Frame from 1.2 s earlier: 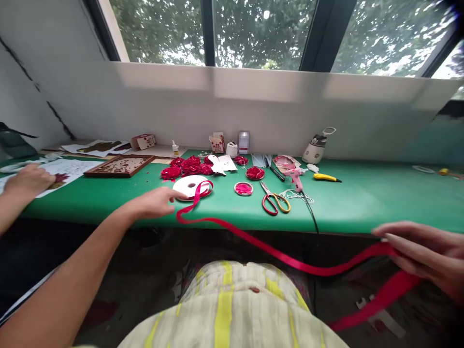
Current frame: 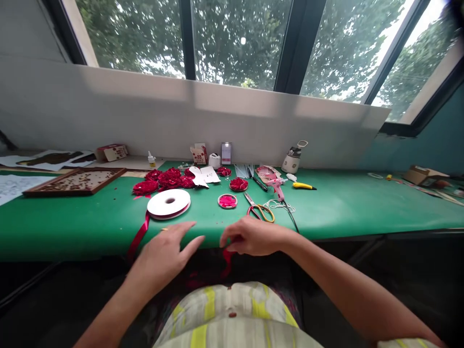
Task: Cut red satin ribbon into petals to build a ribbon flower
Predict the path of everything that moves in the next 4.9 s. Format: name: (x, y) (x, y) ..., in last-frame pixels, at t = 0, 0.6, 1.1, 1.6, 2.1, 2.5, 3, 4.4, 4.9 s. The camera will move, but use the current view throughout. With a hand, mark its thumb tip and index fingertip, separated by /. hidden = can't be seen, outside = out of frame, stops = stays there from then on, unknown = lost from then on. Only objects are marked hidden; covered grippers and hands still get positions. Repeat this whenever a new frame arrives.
red satin ribbon: (227, 259) (211, 249) (206, 281) (209, 272) (212, 202) (215, 197) (219, 197) (221, 201) (221, 200)
scissors with red and yellow handles: (256, 208) (256, 208) (256, 208) (256, 208) (249, 199) (249, 196) (250, 184) (238, 180) (238, 180)
left hand: (199, 237)/(198, 226) (190, 253)/(186, 266) (232, 256)/(241, 246) (228, 240)/(230, 249) (217, 199)/(219, 202) (219, 191)/(220, 197) (223, 192)/(224, 199) (226, 195)/(231, 200) (226, 194)/(230, 199)
right hand: (235, 244)/(225, 246) (241, 241)/(236, 241) (232, 252)/(227, 254) (228, 239)/(226, 239) (252, 210)/(255, 205) (257, 215)/(256, 203) (253, 205)/(250, 205) (236, 201)/(239, 205) (237, 201)/(241, 205)

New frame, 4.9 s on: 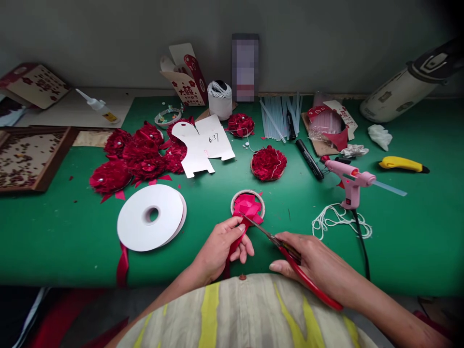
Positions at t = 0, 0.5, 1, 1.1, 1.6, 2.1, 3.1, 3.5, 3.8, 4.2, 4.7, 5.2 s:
red satin ribbon: (236, 238) (238, 234) (235, 238) (234, 240) (242, 264) (239, 243) (239, 248) (240, 245) (239, 245) (253, 267) (247, 286) (249, 281)
scissors with red and yellow handles: (285, 250) (287, 247) (296, 244) (302, 251) (274, 233) (307, 261) (298, 258) (296, 253) (296, 249) (280, 248) (279, 283) (281, 264)
left hand: (247, 224)/(253, 228) (248, 222)/(252, 226) (246, 221)/(248, 227) (244, 221)/(246, 226) (259, 242)/(263, 244) (245, 235)/(250, 239) (252, 227)/(252, 236) (252, 225)/(254, 233) (249, 227)/(253, 233) (264, 243)/(265, 247) (257, 260)/(262, 260) (263, 258)/(263, 259)
right hand: (272, 264)/(276, 255) (275, 254)/(277, 251) (283, 251)/(289, 258) (290, 257)/(292, 264) (263, 233)/(256, 213) (283, 263)/(283, 247) (285, 271)/(294, 264) (284, 262)/(293, 259) (284, 253)/(288, 249) (267, 250)/(261, 229) (261, 272)/(251, 249) (263, 257)/(254, 236)

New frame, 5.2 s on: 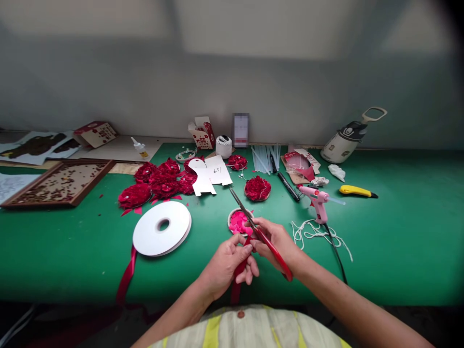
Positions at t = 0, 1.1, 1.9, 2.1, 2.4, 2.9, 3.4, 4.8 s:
red satin ribbon: (241, 262) (237, 247) (236, 245) (235, 244) (235, 243) (243, 255) (237, 253) (233, 242)
scissors with red and yellow handles: (260, 233) (281, 256) (276, 250) (276, 249) (276, 248) (260, 226) (257, 219) (274, 249)
left hand: (251, 242)/(252, 248) (245, 231)/(245, 240) (245, 231)/(247, 238) (244, 229)/(245, 238) (243, 230)/(244, 238) (250, 235)/(254, 240) (242, 243)/(247, 250) (240, 229)/(243, 236)
right hand: (252, 242)/(246, 229) (271, 264)/(275, 260) (266, 257)/(271, 257) (266, 256)/(270, 255) (267, 252)/(273, 254) (254, 235)/(251, 222) (251, 227)/(248, 215) (262, 253)/(267, 253)

